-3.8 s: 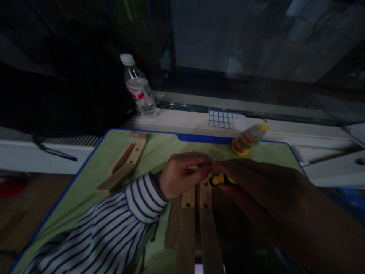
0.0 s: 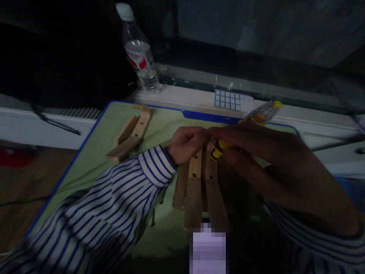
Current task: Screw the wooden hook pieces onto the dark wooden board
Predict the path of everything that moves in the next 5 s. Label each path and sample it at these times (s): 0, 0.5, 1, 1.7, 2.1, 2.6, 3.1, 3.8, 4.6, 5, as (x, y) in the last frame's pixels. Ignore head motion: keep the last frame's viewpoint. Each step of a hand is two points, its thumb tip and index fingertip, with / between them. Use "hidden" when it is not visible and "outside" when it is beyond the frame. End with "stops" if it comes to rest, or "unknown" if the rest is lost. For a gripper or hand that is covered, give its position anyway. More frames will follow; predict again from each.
yellow and black screwdriver: (221, 148) (224, 147) (227, 146) (226, 147) (230, 149) (229, 146) (228, 146) (230, 143) (232, 145) (232, 145)
left hand: (211, 133)/(204, 148) (211, 133)/(207, 147) (210, 133)/(210, 145) (207, 134)/(212, 144) (210, 134)/(215, 139) (227, 164)/(220, 148) (228, 158)/(218, 151) (226, 157)/(218, 149) (221, 157)/(225, 154) (226, 159)/(220, 151)
right hand: (230, 158)/(208, 136) (230, 157)/(217, 141) (227, 157)/(217, 141) (238, 159)/(224, 142) (237, 158)/(230, 146) (235, 155)/(227, 144) (233, 155)/(218, 139) (226, 154)/(221, 138) (228, 153)/(224, 143) (231, 156)/(223, 137)

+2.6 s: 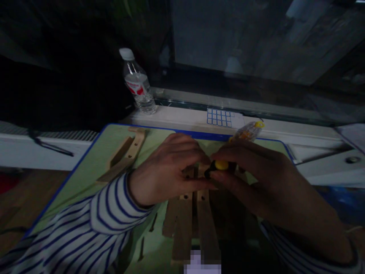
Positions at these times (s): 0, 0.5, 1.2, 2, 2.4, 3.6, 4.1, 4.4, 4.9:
left hand: (216, 185)/(210, 169) (217, 179)/(208, 171) (215, 178)/(209, 169) (211, 177)/(216, 174) (216, 179)/(210, 171) (216, 180)/(210, 167) (211, 178)/(209, 172) (212, 179)/(210, 176) (213, 178)/(211, 166)
right hand: (220, 178)/(213, 166) (217, 178)/(203, 163) (213, 176)/(208, 160) (215, 175)/(211, 165) (216, 178)/(209, 159) (220, 173)/(216, 165) (225, 175)/(213, 163) (223, 175)/(221, 168) (226, 173)/(223, 163)

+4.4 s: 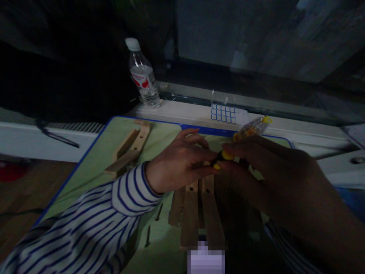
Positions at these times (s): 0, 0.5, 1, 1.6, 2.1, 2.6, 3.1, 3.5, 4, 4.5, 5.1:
left hand: (217, 171)/(215, 169) (219, 170)/(216, 159) (218, 169)/(213, 165) (215, 170)/(217, 170) (220, 175)/(217, 166) stops
right hand: (231, 167)/(228, 160) (233, 165)/(230, 155) (229, 163)/(221, 161) (230, 178)/(211, 165) (231, 164)/(226, 160) (227, 173)/(229, 162) (224, 170)/(217, 156) (223, 168)/(222, 157) (221, 166)/(222, 158) (222, 168)/(223, 162) (233, 175)/(222, 164)

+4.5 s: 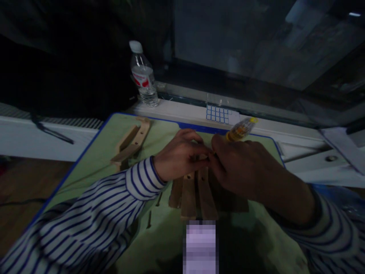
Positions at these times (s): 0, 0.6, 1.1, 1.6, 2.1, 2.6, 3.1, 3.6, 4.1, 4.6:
left hand: (210, 163)/(211, 156) (212, 164)/(212, 156) (212, 166)/(212, 156) (211, 165)/(211, 159) (209, 164)/(211, 160) (209, 163)/(209, 162) (210, 163)/(205, 160) (209, 162)/(207, 158) (208, 161)/(208, 159) (206, 160)/(208, 160)
right hand: (215, 156)/(215, 153) (223, 161)/(215, 153) (224, 159)/(208, 150) (222, 158)/(212, 151) (220, 158)/(215, 151) (217, 158)/(213, 148) (216, 158)/(208, 147) (219, 158)/(209, 156) (217, 156)/(211, 152) (216, 158)/(210, 147)

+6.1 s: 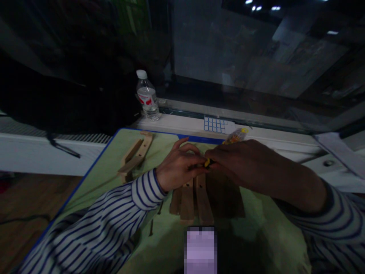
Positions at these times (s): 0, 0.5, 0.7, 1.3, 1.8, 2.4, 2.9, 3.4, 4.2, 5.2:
right hand: (220, 164)/(210, 165) (216, 164)/(206, 159) (215, 164)/(206, 160) (214, 165)/(210, 163) (213, 168)/(201, 155) (218, 164)/(208, 163) (215, 165)/(204, 160) (215, 165)/(207, 161) (214, 168)/(213, 161) (216, 164)/(212, 161)

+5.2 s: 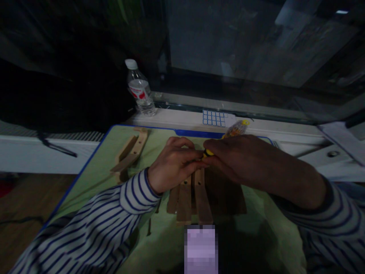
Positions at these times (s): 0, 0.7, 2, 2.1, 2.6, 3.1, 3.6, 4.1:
yellow and black screwdriver: (208, 153) (209, 153) (206, 155) (205, 155) (206, 154) (207, 154) (208, 152) (216, 154)
left hand: (206, 165)/(204, 162) (206, 165)/(204, 158) (202, 165)/(205, 163) (201, 165)/(204, 164) (200, 164)/(204, 165) (199, 164)/(205, 165) (199, 164)/(206, 164) (199, 160)/(206, 148)
right hand: (214, 161)/(210, 157) (210, 161)/(213, 159) (213, 160)/(210, 162) (213, 162)/(212, 163) (212, 162)/(213, 162) (212, 162)/(213, 162) (209, 160)/(209, 159) (220, 158)/(223, 154)

